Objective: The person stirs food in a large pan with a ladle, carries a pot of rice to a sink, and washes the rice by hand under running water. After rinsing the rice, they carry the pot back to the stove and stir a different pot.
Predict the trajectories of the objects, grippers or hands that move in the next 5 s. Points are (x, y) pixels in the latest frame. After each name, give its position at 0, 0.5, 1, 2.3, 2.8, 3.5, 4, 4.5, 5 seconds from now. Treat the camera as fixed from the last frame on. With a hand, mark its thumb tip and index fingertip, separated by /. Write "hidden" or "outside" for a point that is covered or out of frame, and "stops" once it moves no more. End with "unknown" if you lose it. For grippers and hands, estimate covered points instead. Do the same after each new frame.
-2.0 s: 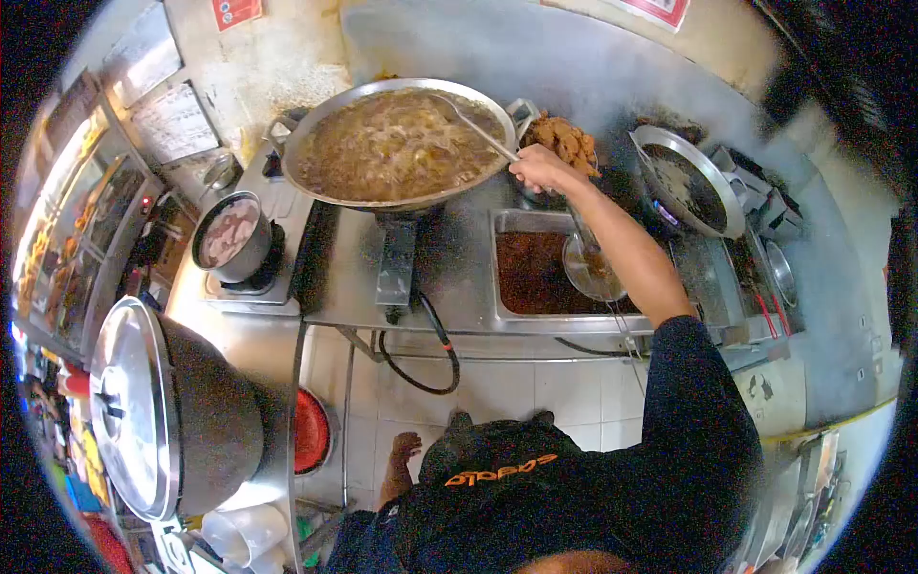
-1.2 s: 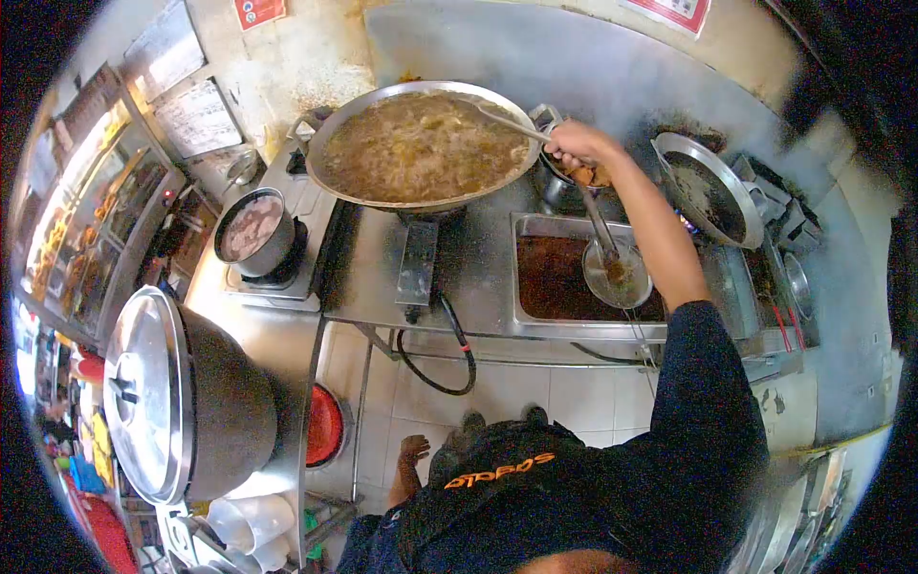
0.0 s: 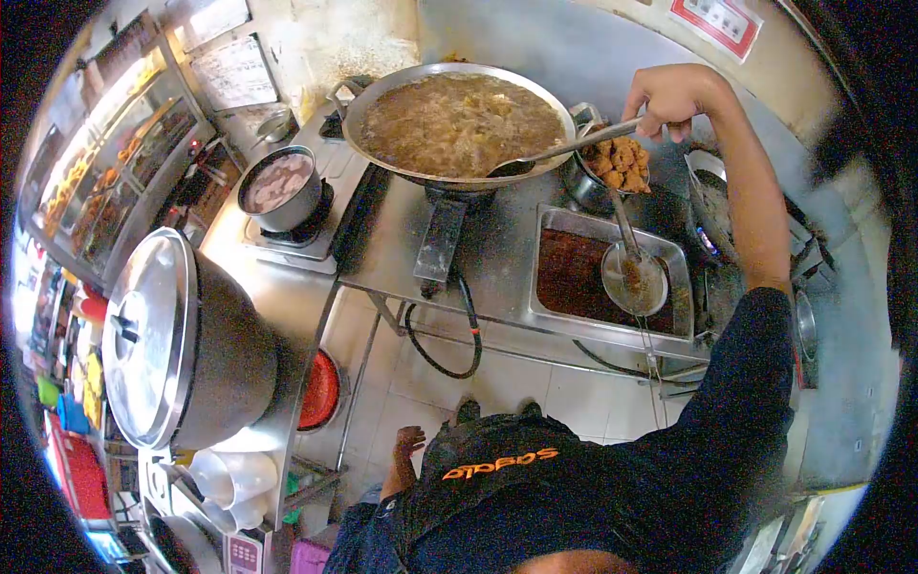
long-handled metal ladle: (567, 148) (531, 156) (523, 158) (504, 139) (504, 141) (490, 121) (513, 126) (520, 112) (634, 171)
right hand: (653, 133)/(638, 126) (593, 149)/(584, 149) (566, 157)/(559, 154) (531, 173)/(528, 171) (516, 154)/(516, 148) (506, 124)/(507, 125) (552, 140)/(556, 144) (559, 140)/(554, 134) (660, 217)/(651, 198)

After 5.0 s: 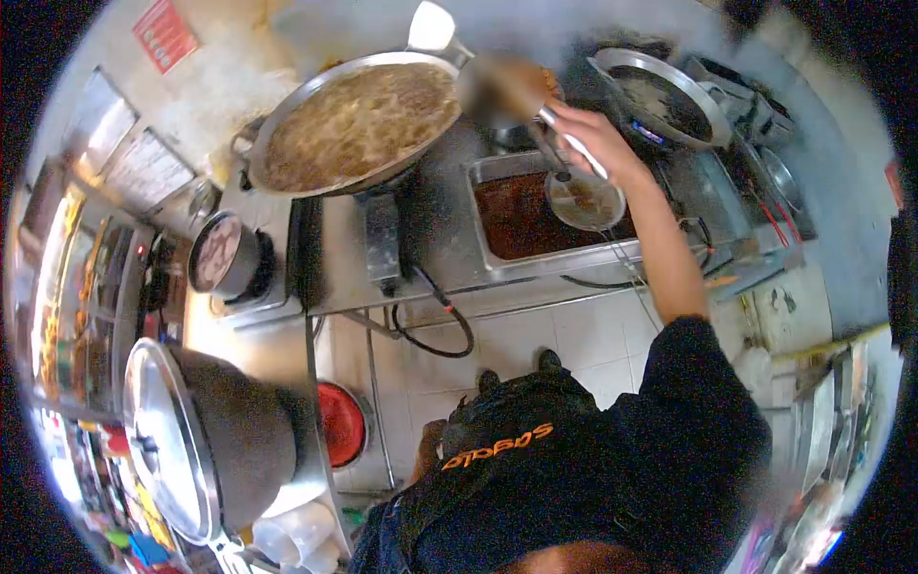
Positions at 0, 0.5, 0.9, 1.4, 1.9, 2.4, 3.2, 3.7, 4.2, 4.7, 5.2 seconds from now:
long-handled metal ladle: (514, 92) (595, 234) (528, 229) (536, 271) hidden hidden hidden hidden hidden hidden hidden
left hand: (441, 426)/(443, 426) (440, 381)/(433, 380) (452, 400)/(451, 408) (457, 466)/(464, 467) (613, 532)/(618, 527) (696, 518)/(697, 516) outside outside outside outside outside
right hand: (559, 125)/(546, 110) (611, 295)/(613, 282) (554, 282)/(557, 262) (530, 288)/(526, 266) (521, 551)/(506, 552) outside outside outside outside outside outside

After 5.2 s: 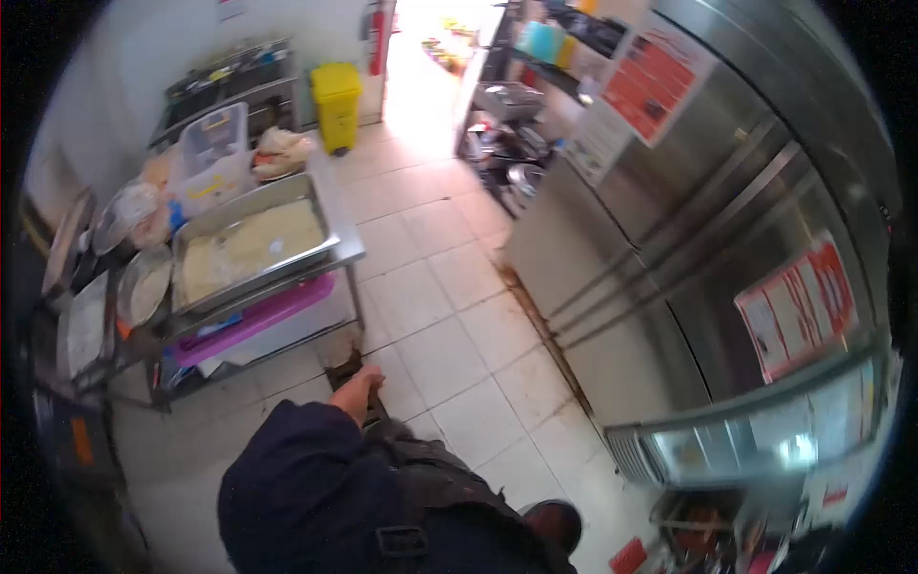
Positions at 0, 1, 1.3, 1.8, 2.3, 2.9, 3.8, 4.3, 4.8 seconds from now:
dark pot of red rice: (552, 527) (462, 131) (396, 82) (288, 67) (227, 84) stops
chrome gooseneck faucet: hidden hidden hidden (248, 41) (248, 41) (242, 42) (251, 60) (241, 47) (241, 47)
left hand: (384, 380)/(374, 379) (396, 134)/(398, 138) (358, 103)/(359, 104) (286, 77)/(288, 78) (228, 75)/(229, 78) (221, 79)/(220, 82) (217, 82)/(220, 84) (216, 91)/(217, 92) (222, 89)/(222, 87)
right hand: (543, 524)/(542, 520) (477, 149)/(476, 150) (412, 92)/(410, 92) (305, 66)/(302, 69) (238, 80)/(237, 82) (236, 58)/(239, 61) (265, 60)/(262, 65) (246, 67)/(248, 67) (215, 78)/(217, 81)

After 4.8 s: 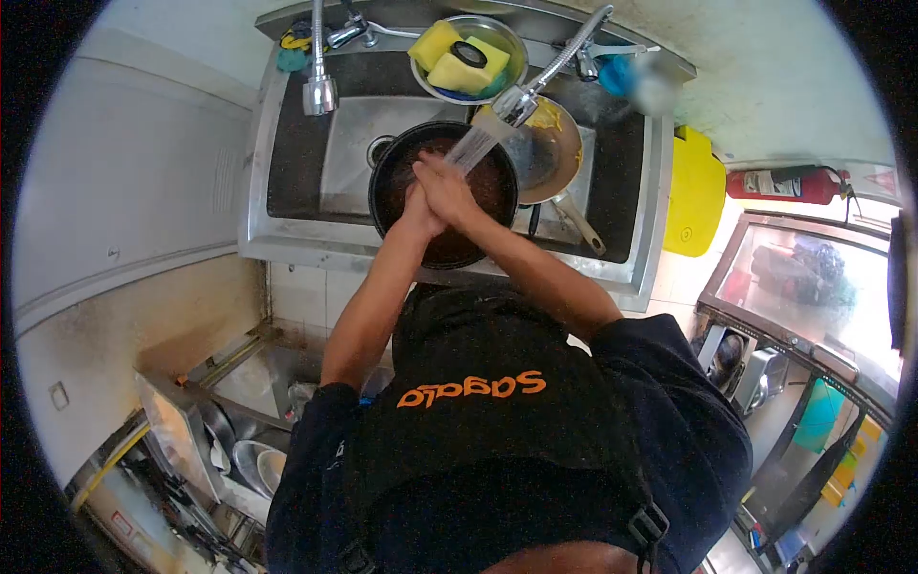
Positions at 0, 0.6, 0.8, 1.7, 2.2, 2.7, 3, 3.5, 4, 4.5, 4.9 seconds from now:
left hand: (440, 180)/(443, 165) (426, 181)/(427, 171) (375, 172)/(365, 159) (389, 205)/(387, 168) stops
right hand: (420, 172)/(426, 161) (442, 174)/(441, 170) (443, 173)/(456, 152) (417, 226)/(415, 204) (431, 222)/(423, 197) (431, 198)/(438, 181) (420, 193)/(422, 195) (423, 196)/(425, 183) (427, 227)/(417, 203) (433, 207)/(427, 173) (426, 190)/(432, 161)

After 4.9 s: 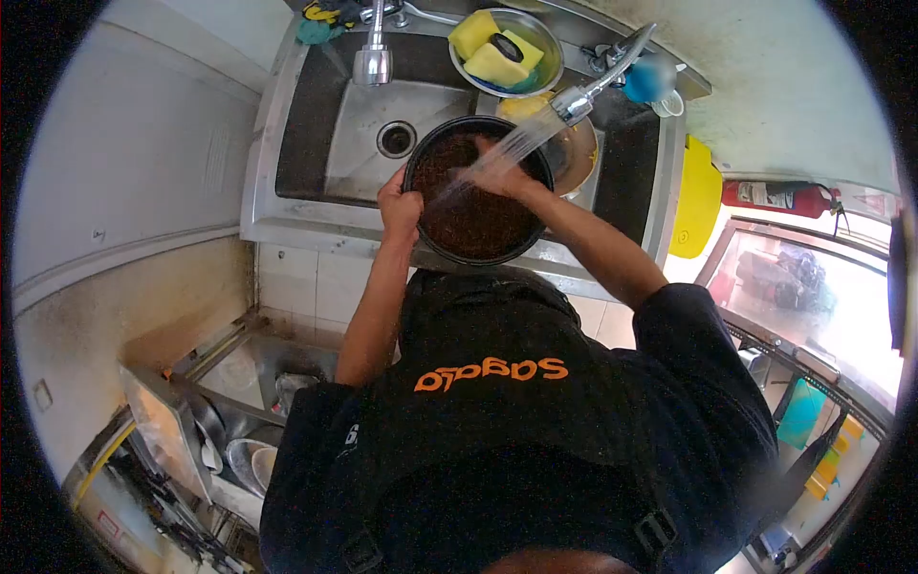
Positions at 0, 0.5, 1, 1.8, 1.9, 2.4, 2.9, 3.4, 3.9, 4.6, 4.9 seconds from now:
right hand: (458, 178)/(464, 149) (461, 185)/(459, 160) (473, 184)/(471, 179) (453, 191)/(452, 175) (459, 204)/(453, 183) (453, 200)/(451, 172) (432, 200)/(430, 180) (458, 198)/(456, 187) (468, 196)/(464, 179) (463, 185)/(460, 174) (463, 211)/(461, 192)

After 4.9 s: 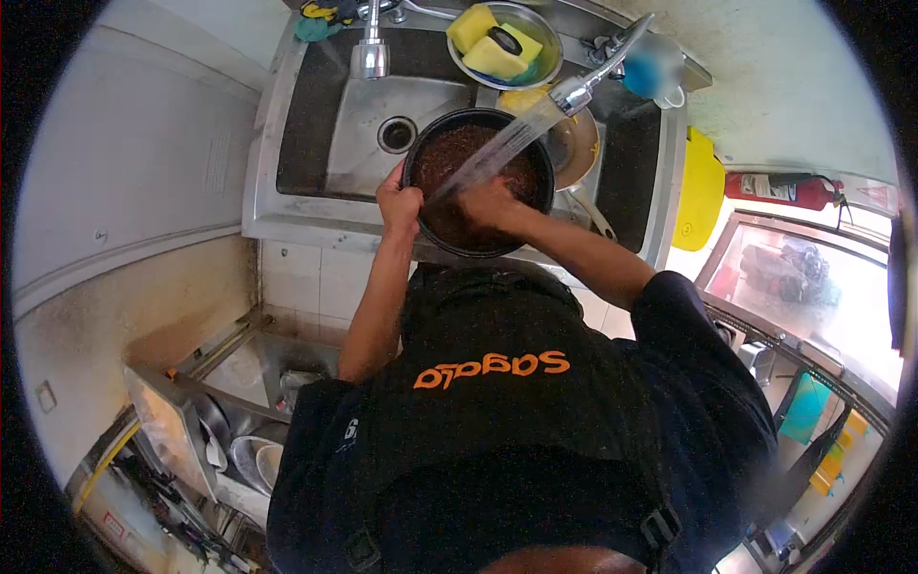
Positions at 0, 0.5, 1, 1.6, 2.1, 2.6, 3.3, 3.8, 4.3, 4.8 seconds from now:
left hand: (420, 192)/(418, 156) (419, 191)/(417, 154) (422, 191)/(419, 154) (423, 190)/(416, 158) (422, 188)/(416, 157) (419, 195)/(413, 161) (418, 195)/(414, 157) (418, 196)/(415, 159) (418, 196)/(413, 160) (430, 205)/(425, 193)
right hand: (464, 204)/(461, 185) (471, 200)/(469, 172) (475, 190)/(474, 162) (466, 189)/(471, 178) (472, 176)/(464, 158) (459, 213)/(446, 199) (469, 208)/(467, 193) (460, 191)/(449, 170) (471, 158)/(468, 149) (539, 150)/(549, 143)

